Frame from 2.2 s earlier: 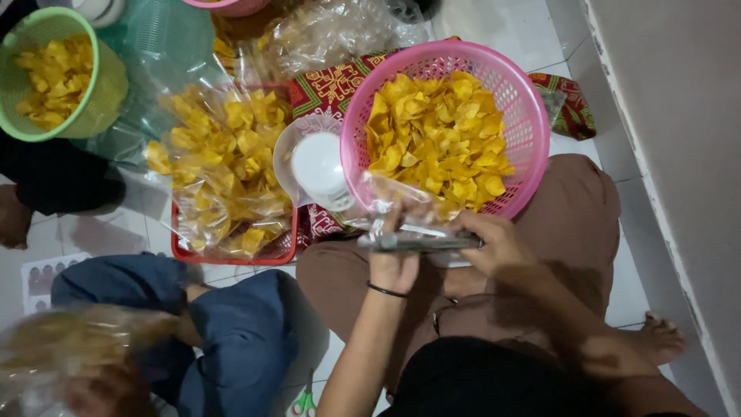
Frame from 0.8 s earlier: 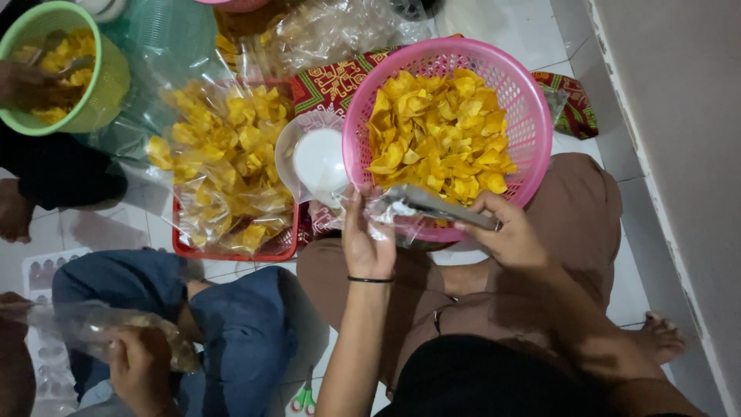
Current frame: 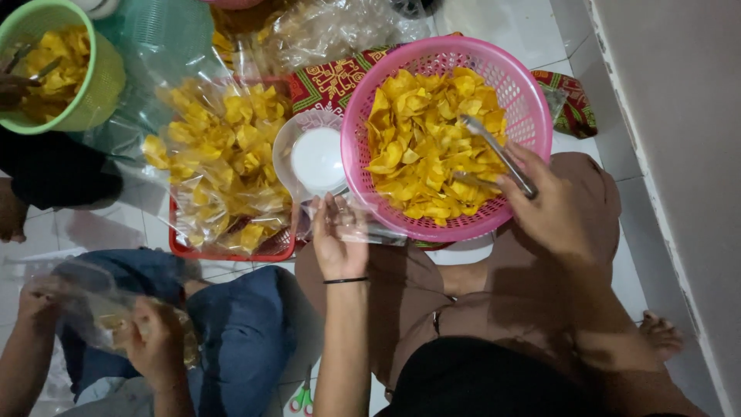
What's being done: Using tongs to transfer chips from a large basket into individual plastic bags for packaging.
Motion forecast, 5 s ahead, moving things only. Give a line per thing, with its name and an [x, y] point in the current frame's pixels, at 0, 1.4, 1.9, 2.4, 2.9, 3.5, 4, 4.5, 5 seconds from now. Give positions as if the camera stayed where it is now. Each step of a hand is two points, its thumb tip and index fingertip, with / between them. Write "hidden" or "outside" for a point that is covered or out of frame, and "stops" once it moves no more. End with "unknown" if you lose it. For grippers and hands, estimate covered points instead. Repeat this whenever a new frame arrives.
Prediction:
metal tongs: [500, 160] [456, 132] [466, 138] [511, 111] [493, 125] [493, 135] [550, 125] [533, 133] [520, 168]
right hand: [497, 183]/[505, 147] [435, 155]/[442, 121] [447, 153]/[453, 133] [491, 128]/[519, 91] [471, 142]/[488, 127] [460, 152]/[475, 119] [520, 139]/[538, 123] [506, 142]/[511, 133] [495, 173]/[495, 168]

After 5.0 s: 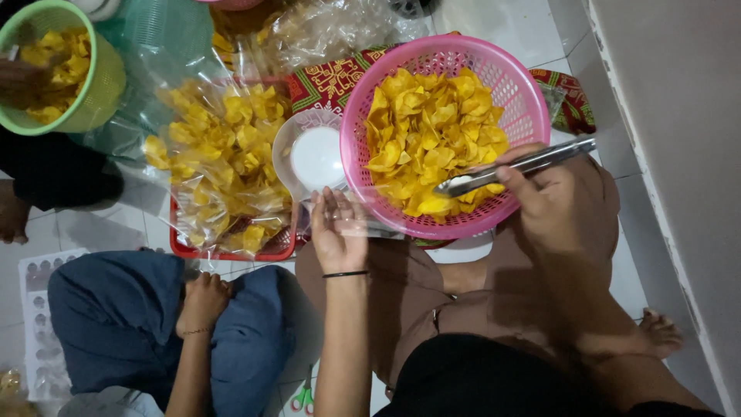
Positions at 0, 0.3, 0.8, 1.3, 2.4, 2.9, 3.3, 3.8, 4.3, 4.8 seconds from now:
metal tongs: [516, 166] [490, 182] [465, 198] [459, 215] [534, 265] [594, 265] [583, 142] [471, 167] [481, 152] [504, 144]
small clear plastic bag: [350, 213] [353, 213] [385, 207] [395, 204] [437, 229] [443, 245] [359, 204] [337, 211] stops
yellow chip: [433, 204] [414, 212] [391, 212] [385, 207] hidden [421, 249] hidden hidden hidden hidden
left hand: [319, 198]/[315, 193] [323, 197]/[318, 192] [355, 191]/[358, 185] [359, 194]/[364, 178] [451, 250]/[423, 187] [453, 256]/[437, 219] [381, 224]/[370, 218] [370, 218]/[352, 209] stops
right hand: [492, 170]/[492, 166] [469, 187]/[474, 178] [433, 202]/[440, 189] [422, 230]/[437, 194] [508, 307]/[490, 258] [568, 302]/[552, 257] [550, 176]/[578, 111] [448, 183]/[454, 151] [456, 166]/[463, 148] [477, 158]/[497, 123]

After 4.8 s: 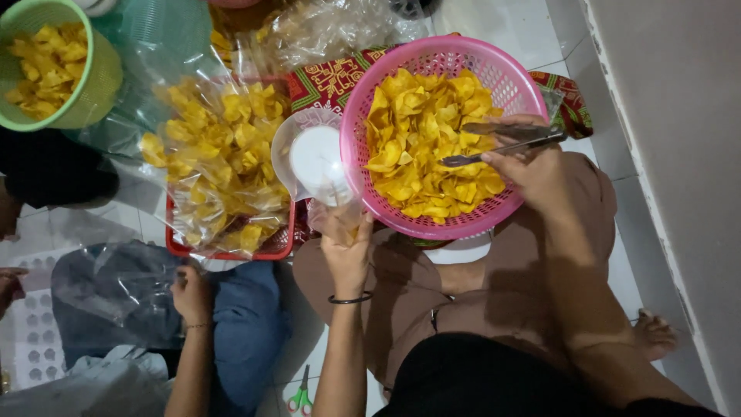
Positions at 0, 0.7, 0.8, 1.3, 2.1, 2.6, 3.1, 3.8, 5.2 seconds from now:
metal tongs: [507, 144] [498, 148] [505, 143] [549, 138] [560, 178] [558, 187] [591, 181] [488, 157] [474, 159]
small clear plastic bag: [337, 207] [340, 208] [345, 201] [379, 205] [401, 208] [402, 209] [402, 201] stops
yellow chip: hidden hidden hidden [362, 232] [384, 232] [384, 232] hidden hidden hidden
yellow chip: hidden hidden hidden hidden [454, 150] [450, 152] [422, 189] hidden hidden
left hand: [373, 219]/[354, 207] [381, 217]/[360, 203] [380, 219]/[360, 205] [380, 224]/[367, 209] [406, 220]/[387, 212] [406, 222]/[390, 210] [397, 227]/[385, 207] [399, 225]/[379, 213] [384, 236]/[370, 221]
right hand: [480, 157]/[500, 122] [469, 157]/[476, 141] [476, 153]/[485, 138] [534, 142]/[541, 125] [543, 186]/[563, 160] [544, 194]/[565, 173] [567, 187]/[606, 162] [460, 171]/[476, 141] [446, 184]/[443, 150]

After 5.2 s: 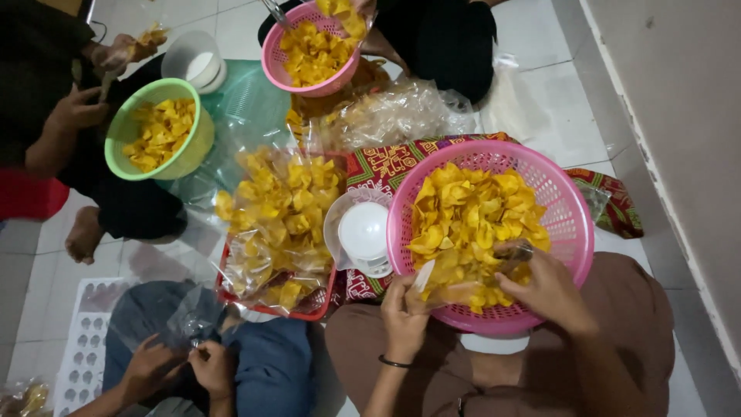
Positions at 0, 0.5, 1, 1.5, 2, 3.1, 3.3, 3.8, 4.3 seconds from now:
metal tongs: [513, 257] [505, 269] [565, 250] [592, 252] [561, 251] [635, 261] [624, 271] [605, 276] [597, 288]
small clear plastic bag: [438, 287] [430, 283] [416, 277] [426, 280] [413, 284] [430, 287] [435, 292] [443, 297] [444, 298]
yellow chip: hidden hidden hidden hidden hidden [522, 244] [505, 262] [486, 280] [459, 287]
left hand: [419, 320]/[407, 303] [425, 297]/[414, 280] [406, 295]/[401, 281] [416, 305]/[404, 288] [409, 304]/[396, 289] [427, 307]/[409, 297] [423, 315]/[415, 297] [428, 320]/[423, 299] [430, 322]/[423, 302]
right hand: [485, 278]/[483, 244] [493, 285]/[491, 254] [538, 262]/[541, 232] [564, 257]/[568, 237] [526, 267]/[542, 224] [611, 270]/[619, 241] [605, 287]/[608, 253] [588, 294]/[585, 256] [569, 309]/[570, 269]

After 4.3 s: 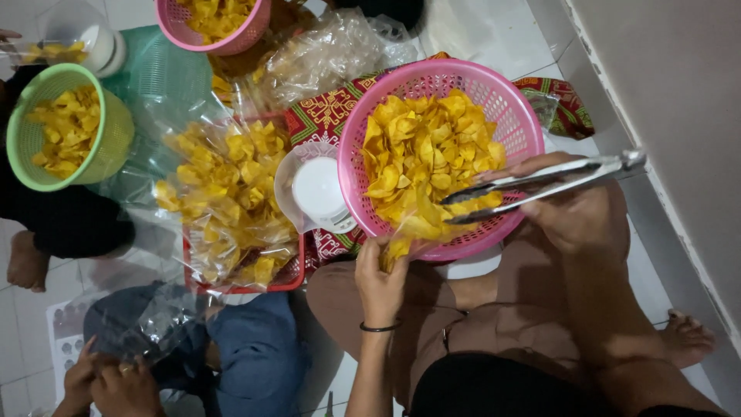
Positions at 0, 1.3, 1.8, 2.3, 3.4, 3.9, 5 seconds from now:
metal tongs: [544, 185] [608, 154] [608, 179] [576, 206] [509, 149] [476, 167] [503, 144]
small clear plastic bag: [411, 232] [368, 254] [410, 234] [418, 239] [365, 263] [354, 258] [357, 253]
yellow chip: hidden [508, 152] [516, 175] [457, 203] hidden hidden hidden
left hand: [401, 258]/[391, 240] [414, 266]/[390, 209] [394, 256]/[383, 224] [405, 257]/[392, 226] [401, 259]/[384, 252] [392, 249]/[380, 244] [395, 253]/[381, 246]
right hand: [521, 213]/[516, 172] [591, 169]/[595, 139] [598, 192]/[608, 162] [540, 232]/[552, 191] [490, 172]/[495, 129] [459, 188]/[467, 161] [468, 156]/[477, 142]

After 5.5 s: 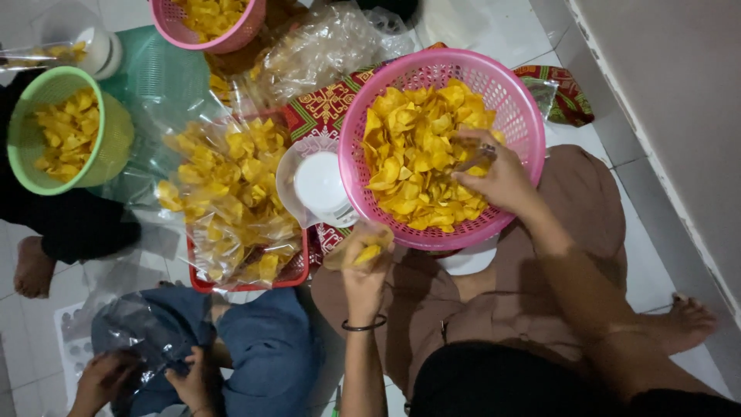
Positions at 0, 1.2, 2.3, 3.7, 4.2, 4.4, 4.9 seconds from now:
metal tongs: [475, 158] [538, 227] [547, 161] [457, 188] [508, 145] [516, 139] [536, 133]
small clear plastic bag: [364, 250] [396, 231] [370, 280] [377, 256] [377, 248] [382, 236] [358, 234]
right hand: [456, 178]/[459, 131] [507, 218]/[488, 208] [512, 200]/[529, 134] [456, 207]/[443, 170] [465, 167]/[472, 149] [480, 162]/[488, 142] [495, 146]/[507, 130]

